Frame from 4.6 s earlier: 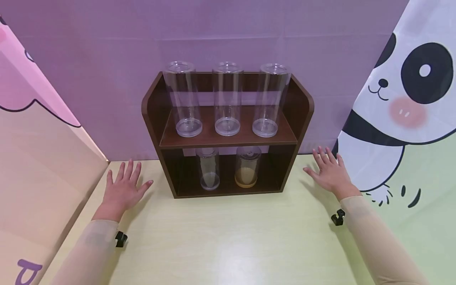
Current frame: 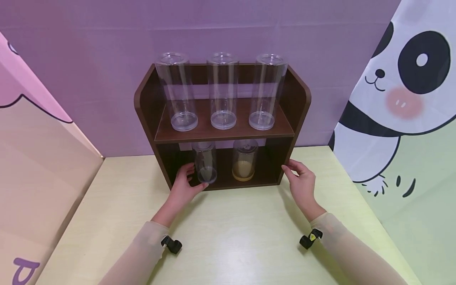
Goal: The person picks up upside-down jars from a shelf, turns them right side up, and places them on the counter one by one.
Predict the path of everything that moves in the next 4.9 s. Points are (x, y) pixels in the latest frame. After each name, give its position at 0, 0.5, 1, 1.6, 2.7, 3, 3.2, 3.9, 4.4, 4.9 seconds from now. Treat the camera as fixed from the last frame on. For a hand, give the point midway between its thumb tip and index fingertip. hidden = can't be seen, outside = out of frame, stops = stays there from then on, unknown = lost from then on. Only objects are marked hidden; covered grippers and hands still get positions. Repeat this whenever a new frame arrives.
clear jar with clear lid: (205, 162) (205, 161) (206, 162) (207, 164) (215, 186) (217, 192) (219, 193) (222, 193) (227, 195) (229, 196)
left hand: (195, 173) (198, 169) (199, 169) (201, 171) (208, 194) (210, 200) (211, 201) (214, 201) (219, 202) (222, 202)
right hand: (276, 162) (276, 162) (276, 162) (276, 162) (276, 162) (276, 162) (276, 162) (246, 172) (223, 176) (222, 179)

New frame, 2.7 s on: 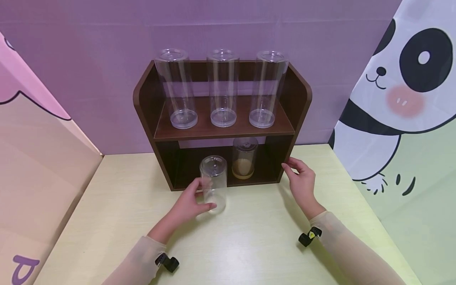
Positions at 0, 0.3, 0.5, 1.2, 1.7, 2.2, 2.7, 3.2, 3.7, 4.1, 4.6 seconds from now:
clear jar with clear lid: (214, 184) (217, 190) (218, 191) (222, 191) (226, 193) (229, 195) (229, 194) (229, 193) (232, 191) (232, 186) (228, 184)
left hand: (208, 193) (210, 198) (211, 199) (214, 199) (218, 201) (221, 200) (222, 200) (221, 201) (219, 201) (211, 196) (203, 191)
right hand: (276, 161) (276, 161) (276, 161) (246, 171) (223, 174) (221, 177) (221, 177) (222, 175) (231, 171) (241, 171) (246, 177)

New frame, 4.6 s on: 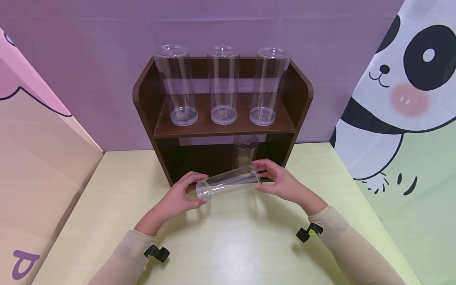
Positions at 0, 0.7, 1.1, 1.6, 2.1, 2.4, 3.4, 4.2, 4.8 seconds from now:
clear jar with clear lid: (228, 182) (228, 184) (227, 185) (225, 183) (221, 185) (221, 187) (221, 190) (193, 184) (172, 186)
left hand: (203, 189) (200, 186) (199, 185) (195, 179) (199, 171) (206, 170) (219, 172) (189, 168) (165, 168)
right hand: (246, 175) (247, 181) (246, 182) (241, 188) (233, 197) (227, 201) (220, 201) (228, 195) (229, 195)

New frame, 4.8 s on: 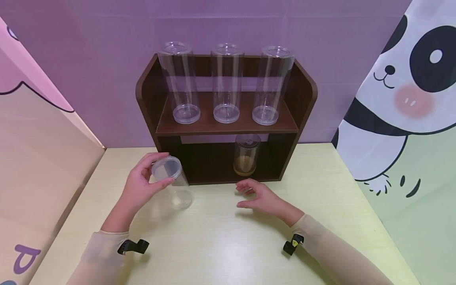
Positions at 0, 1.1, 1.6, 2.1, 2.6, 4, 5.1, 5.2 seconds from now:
left hand: (167, 166) (168, 166) (168, 165) (159, 160) (146, 137) (147, 125) stops
right hand: (230, 194) (230, 196) (230, 196) (230, 196) (230, 196) (245, 168) (241, 159) (241, 160)

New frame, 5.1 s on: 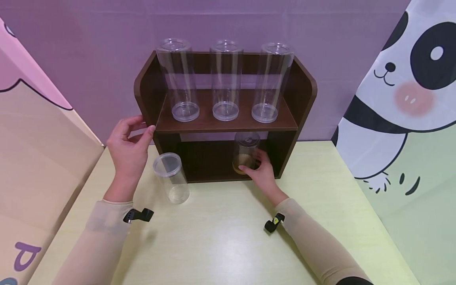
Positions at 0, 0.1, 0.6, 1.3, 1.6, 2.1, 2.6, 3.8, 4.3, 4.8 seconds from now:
clear jar with tan lid: (245, 154) (245, 154) (245, 158) (241, 172) (241, 175) (239, 177) (233, 182) (233, 185) (238, 186) (239, 187)
left hand: (146, 123) (146, 122) (146, 122) (146, 122) (146, 122) (161, 136) (223, 169) (216, 179) (209, 186) (208, 189)
right hand: (240, 158) (240, 158) (240, 165) (238, 181) (237, 185) (236, 187) (231, 189) (235, 189) (238, 189) (240, 186)

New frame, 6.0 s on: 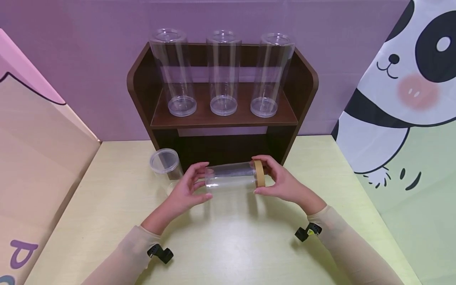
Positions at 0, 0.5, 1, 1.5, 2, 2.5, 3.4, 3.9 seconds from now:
clear jar with tan lid: (235, 177) (235, 176) (236, 178) (235, 182) (234, 181) (233, 181) (217, 176) (205, 175)
left hand: (205, 179) (210, 185) (217, 190) (223, 196) (225, 196) (218, 192) (199, 204) (194, 210)
right hand: (247, 174) (247, 167) (241, 165) (234, 166) (231, 168) (231, 169) (213, 164) (201, 163)

